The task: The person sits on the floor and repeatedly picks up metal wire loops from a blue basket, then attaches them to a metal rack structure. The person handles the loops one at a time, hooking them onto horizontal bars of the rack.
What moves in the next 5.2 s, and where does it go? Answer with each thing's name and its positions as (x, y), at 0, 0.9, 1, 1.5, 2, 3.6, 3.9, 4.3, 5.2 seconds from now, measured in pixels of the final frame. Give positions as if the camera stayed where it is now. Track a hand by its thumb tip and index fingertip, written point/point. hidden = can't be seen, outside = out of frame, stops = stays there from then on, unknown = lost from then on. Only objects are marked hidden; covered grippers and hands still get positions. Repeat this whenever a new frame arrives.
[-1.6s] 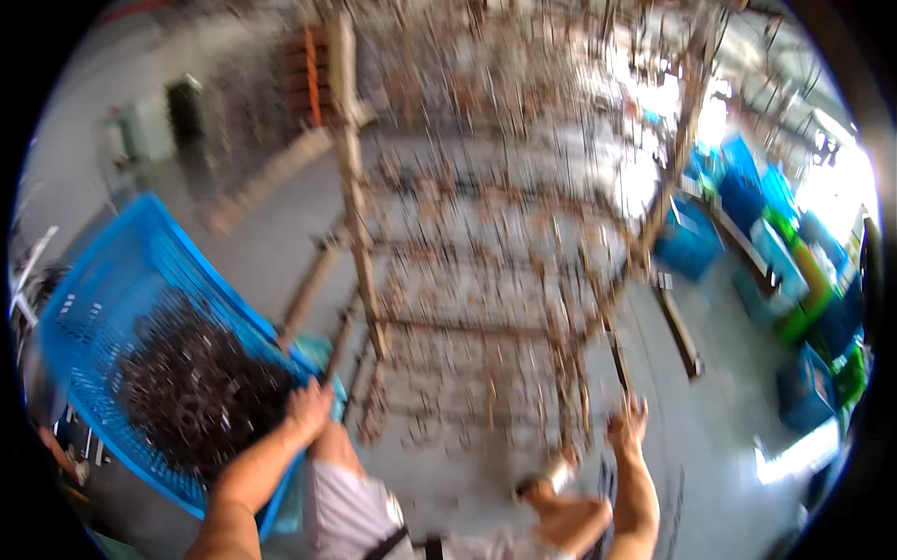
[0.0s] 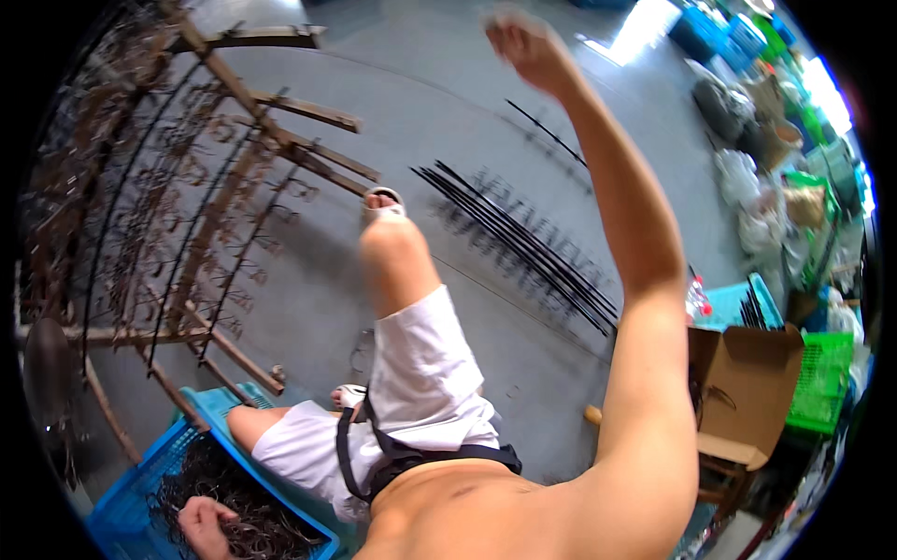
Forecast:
black rod with wire hooks: hidden hidden hidden (519, 256) (467, 194) (291, 270) stops
brown eyeglass frame: hidden (315, 404) (314, 403) (305, 451) hidden (242, 443) (257, 413) (325, 138) (307, 165)
left hand: (202, 497)/(219, 509) (288, 358)/(294, 356) (291, 361)/(295, 356) (271, 414)/(276, 406) (232, 371)/(264, 377) (221, 455)/(212, 439) (229, 442)/(203, 412) (243, 487)/(235, 489) (252, 479)/(252, 484)
right hand: (465, 94)/(460, 83) (570, 310)/(583, 322) (571, 307)/(585, 322) (593, 316)/(607, 327) (666, 283)/(680, 287) (342, 222)/(345, 208) (300, 370)/(292, 379) (359, 131)/(351, 136) (336, 150)/(325, 153)

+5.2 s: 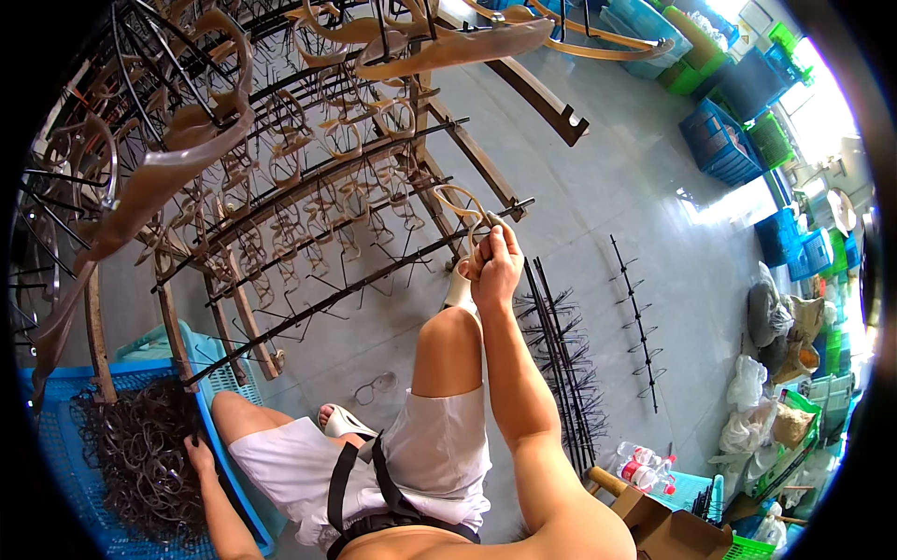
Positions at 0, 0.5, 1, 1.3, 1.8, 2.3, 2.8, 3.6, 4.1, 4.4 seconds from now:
brown eyeglass frame: (467, 224) (467, 218) (452, 224) (463, 221) (449, 232) stops
brown eyeglass frame: hidden hidden hidden hidden (181, 466) (223, 481) (429, 244) (406, 244) (407, 244) (402, 253)
brown eyeglass frame: hidden hidden hidden hidden hidden hidden (179, 447) (208, 442) (242, 441) (278, 444)
left hand: (196, 433)/(191, 436) (200, 421)/(196, 429) (192, 426)/(188, 429) (182, 414)/(194, 435) (169, 478)/(187, 476) (187, 484)/(207, 492) (171, 472)/(170, 462) (178, 456)/(186, 450) (193, 440)/(205, 438) (225, 425)/(237, 428)
right hand: (497, 227)/(485, 221) (491, 222)/(483, 217) (478, 235)/(472, 223) (490, 227)/(482, 220) (277, 385)/(266, 371) (225, 481)/(225, 475) (460, 255)/(452, 248) (427, 259)/(420, 244) (425, 256)/(425, 240) (309, 406)/(291, 378)

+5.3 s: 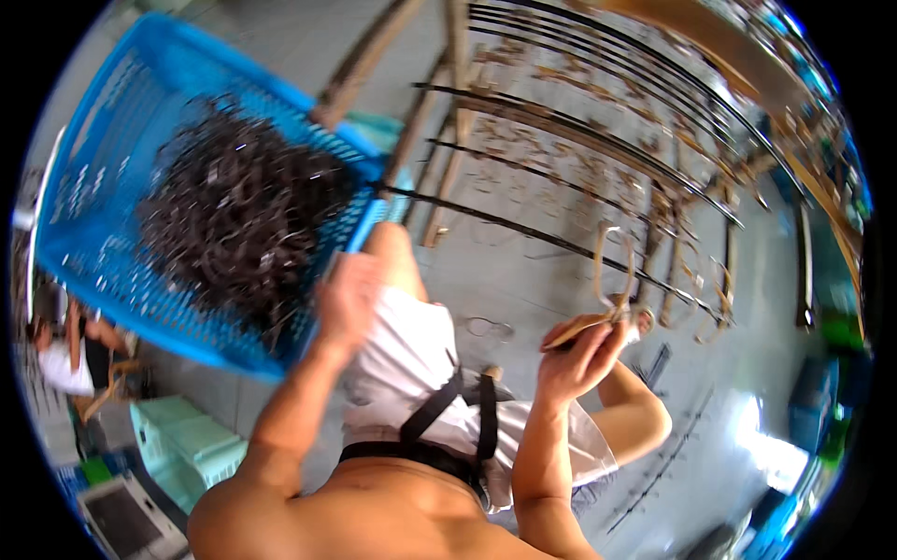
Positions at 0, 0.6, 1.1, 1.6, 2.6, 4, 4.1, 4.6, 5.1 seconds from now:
brown eyeglass frame: (614, 287) (634, 259) (637, 256) (639, 255) (616, 260) (640, 260) stops
left hand: (373, 288)/(370, 279) (302, 274)/(295, 263) (223, 245)/(220, 236) (235, 235)/(234, 225) (200, 228)/(206, 235) (255, 321)/(267, 315) (259, 312)/(269, 303) (288, 273)/(293, 260) (275, 246)/(286, 246)
right hand: (603, 325)/(607, 303) (649, 278)/(638, 273) (653, 279)/(641, 276) (654, 279)/(644, 273) (627, 278)/(617, 272) (285, 277)/(318, 240) (292, 287)/(316, 255) (335, 265)/(337, 280) (321, 293)/(328, 285)

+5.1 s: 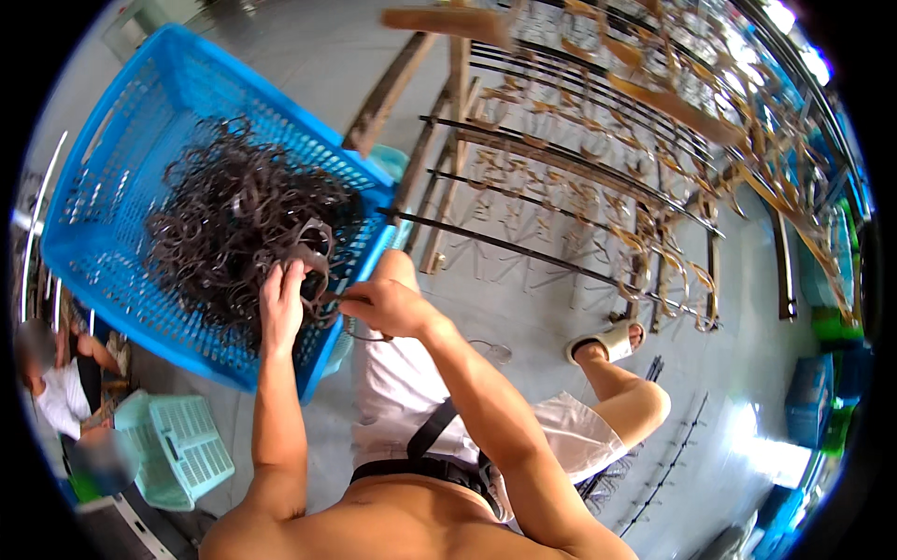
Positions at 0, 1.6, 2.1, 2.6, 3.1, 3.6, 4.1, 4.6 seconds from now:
brown eyeglass frame: (350, 311) (570, 249) (562, 254) (575, 259) stops
brown eyeglass frame: hidden (336, 277) (343, 293) (334, 281) (346, 309) (406, 314) (528, 242) (519, 238)
brown eyeglass frame: hidden hidden hidden hidden (329, 272) (358, 272) (319, 257) (311, 290)
left hand: (294, 264)/(303, 266) (315, 272)/(302, 289) (324, 289)/(320, 278) (323, 292)/(316, 280) (338, 321)/(333, 298) (364, 292)/(371, 288) (315, 291)/(302, 260) (319, 305)/(300, 289)
right hand: (338, 310)/(343, 304) (585, 257)/(570, 263) (570, 265)/(565, 261) (584, 270)/(590, 261) (360, 316)/(356, 292) (443, 306)/(438, 303) (539, 260)/(543, 249) (532, 254)/(531, 243)

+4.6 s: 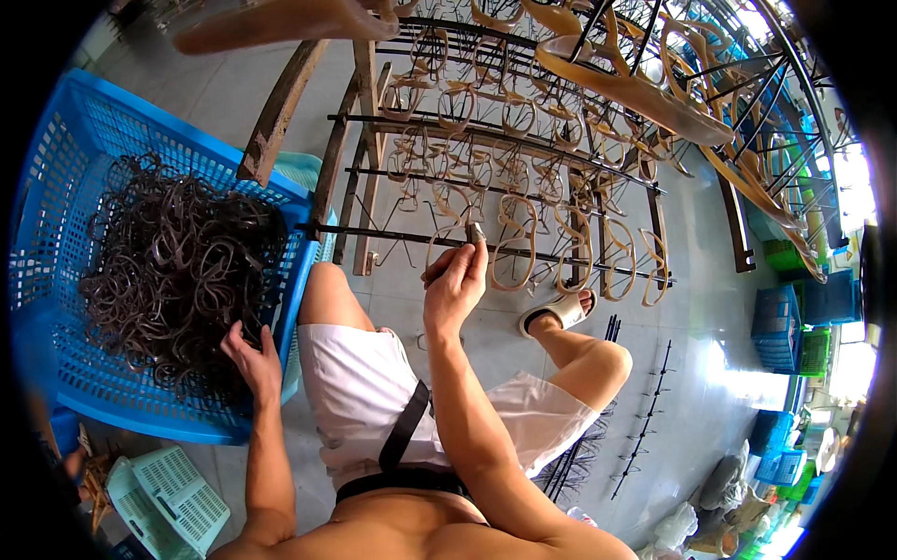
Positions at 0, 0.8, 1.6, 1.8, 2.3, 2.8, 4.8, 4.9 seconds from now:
brown eyeglass frame: (451, 231) (431, 233) (445, 234) stops
brown eyeglass frame: (249, 319) (264, 325) (326, 375) (310, 330) (419, 230) (395, 222) (376, 224) (372, 225)
left hand: (261, 332)/(239, 320) (271, 336)/(260, 326) (291, 353)/(301, 347) (271, 327)/(275, 309) (266, 293)/(260, 282) (249, 318)/(251, 324) (302, 296)/(295, 283) (317, 283)/(311, 269)
right hand: (467, 245)/(464, 233) (437, 255)/(451, 235) (354, 370)/(349, 354) (383, 312)/(377, 278) (431, 258)/(436, 240) (409, 237)/(402, 234) (373, 245)/(382, 225) (370, 245)/(379, 225)

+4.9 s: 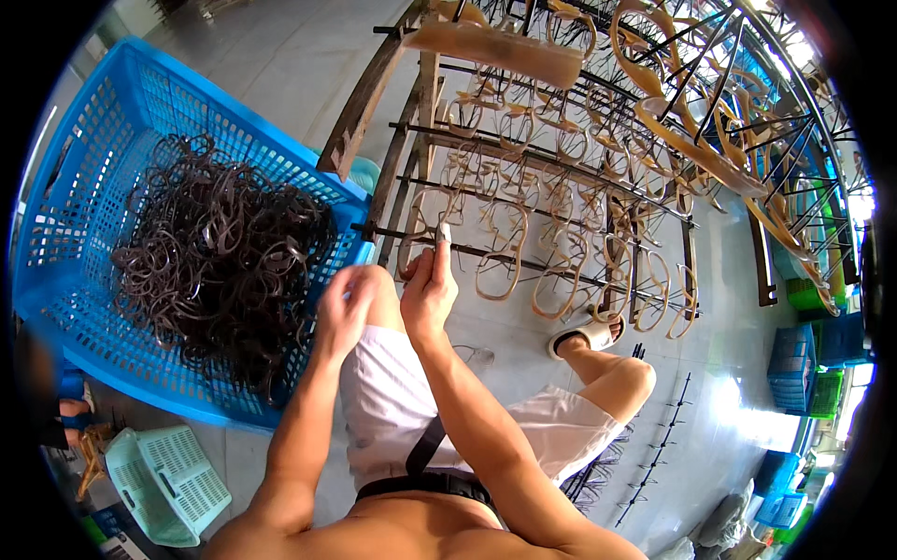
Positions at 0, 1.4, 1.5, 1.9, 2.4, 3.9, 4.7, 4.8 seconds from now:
brown eyeglass frame: (428, 234) (415, 236) (412, 236) (408, 234) (408, 232) (427, 237) stops
left hand: (368, 284)/(363, 269) (392, 244)/(395, 243) (390, 244)/(392, 243) (387, 244)/(390, 243) (387, 243)/(390, 242) (544, 247)/(530, 256) (532, 239)/(528, 250) (534, 238)/(529, 249)
right hand: (426, 253)/(436, 234) (558, 281)/(571, 283) (552, 283)/(560, 283) (554, 285)/(542, 288) (557, 286)/(555, 292) (548, 295)/(546, 299) (547, 294)/(540, 295) (548, 292)/(541, 294)

